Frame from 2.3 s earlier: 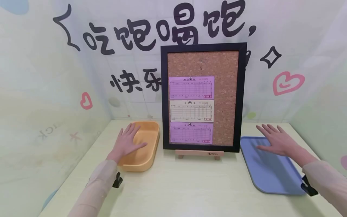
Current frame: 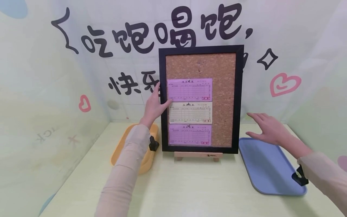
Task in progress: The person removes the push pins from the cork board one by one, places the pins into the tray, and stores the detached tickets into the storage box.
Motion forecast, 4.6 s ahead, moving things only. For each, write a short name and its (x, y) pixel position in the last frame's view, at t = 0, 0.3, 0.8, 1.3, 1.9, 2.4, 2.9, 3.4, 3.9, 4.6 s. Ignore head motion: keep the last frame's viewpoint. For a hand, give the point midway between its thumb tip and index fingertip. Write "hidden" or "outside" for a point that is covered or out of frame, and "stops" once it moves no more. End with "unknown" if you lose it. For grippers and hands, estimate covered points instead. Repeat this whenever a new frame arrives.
right hand: (242, 125) (239, 117) (229, 107) (217, 102) (202, 92) (192, 85) (186, 81) stops

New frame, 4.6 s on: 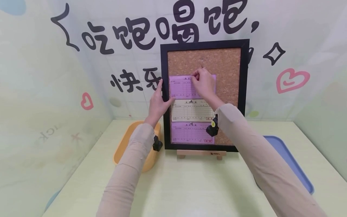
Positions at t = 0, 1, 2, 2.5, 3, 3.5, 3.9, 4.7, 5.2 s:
small metal push pin: (191, 76) (191, 76) (192, 76) (191, 77) (191, 76) (191, 76) (192, 76) (192, 79) (198, 87)
right hand: (188, 76) (187, 77) (187, 77) (187, 77) (187, 77) (187, 77) (187, 78) (188, 79) (194, 88)

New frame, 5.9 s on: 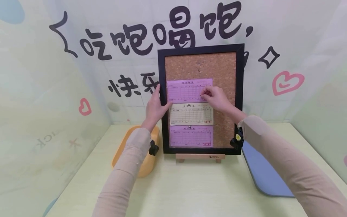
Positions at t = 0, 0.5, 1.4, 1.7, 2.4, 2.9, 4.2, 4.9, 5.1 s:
purple paper ticket: (190, 91) (190, 91) (191, 91) (190, 91) (191, 92) (190, 92) (166, 108) (140, 119) (138, 125)
small metal push pin: (202, 95) (200, 96) (200, 96) (200, 96) (200, 97) (205, 101) (236, 131) (245, 143) (248, 144)
left hand: (161, 92) (164, 83) (168, 86) (167, 87) (166, 84) (164, 83) (139, 106) (114, 125) (111, 131)
right hand: (196, 96) (196, 96) (196, 97) (196, 97) (196, 97) (201, 102) (233, 130) (240, 141) (244, 143)

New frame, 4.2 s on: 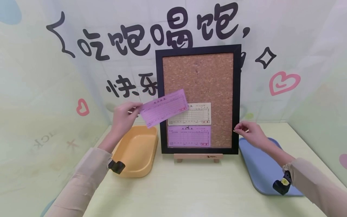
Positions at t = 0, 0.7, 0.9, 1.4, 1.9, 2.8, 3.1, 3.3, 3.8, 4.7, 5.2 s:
purple paper ticket: (164, 108) (138, 120) (136, 125) (133, 135) (136, 142) (141, 152) (142, 153) (142, 153) (142, 152) (141, 145) (141, 145)
small metal push pin: (234, 131) (242, 142) (245, 144) (250, 148) (252, 154) (253, 159) (254, 162) (255, 164) stops
left hand: (137, 106) (112, 126) (109, 131) (109, 142) (114, 149) (126, 159) (127, 160) (127, 161) (127, 161) (142, 143) (156, 123)
right hand: (230, 130) (238, 141) (241, 142) (246, 147) (248, 153) (248, 158) (249, 162) (250, 164) (249, 166) (247, 159) (242, 153)

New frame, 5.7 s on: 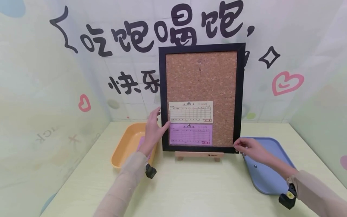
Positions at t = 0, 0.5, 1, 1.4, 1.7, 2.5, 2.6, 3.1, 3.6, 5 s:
right hand: (229, 147) (214, 134) (207, 122) (199, 116) (192, 111) (185, 104) stops

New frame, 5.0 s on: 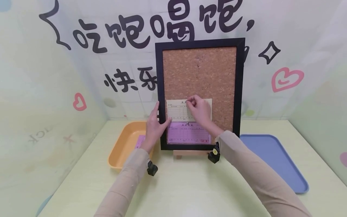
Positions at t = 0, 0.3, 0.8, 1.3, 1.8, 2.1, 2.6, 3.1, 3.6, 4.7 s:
small metal push pin: (187, 101) (187, 101) (187, 101) (187, 101) (187, 101) (187, 102) (191, 107) (198, 111) stops
left hand: (160, 110) (160, 110) (160, 110) (160, 110) (160, 110) (160, 110) (160, 110) (158, 108) (161, 102) (164, 101)
right hand: (183, 101) (183, 101) (183, 101) (182, 102) (182, 102) (182, 102) (186, 107) (193, 112) stops

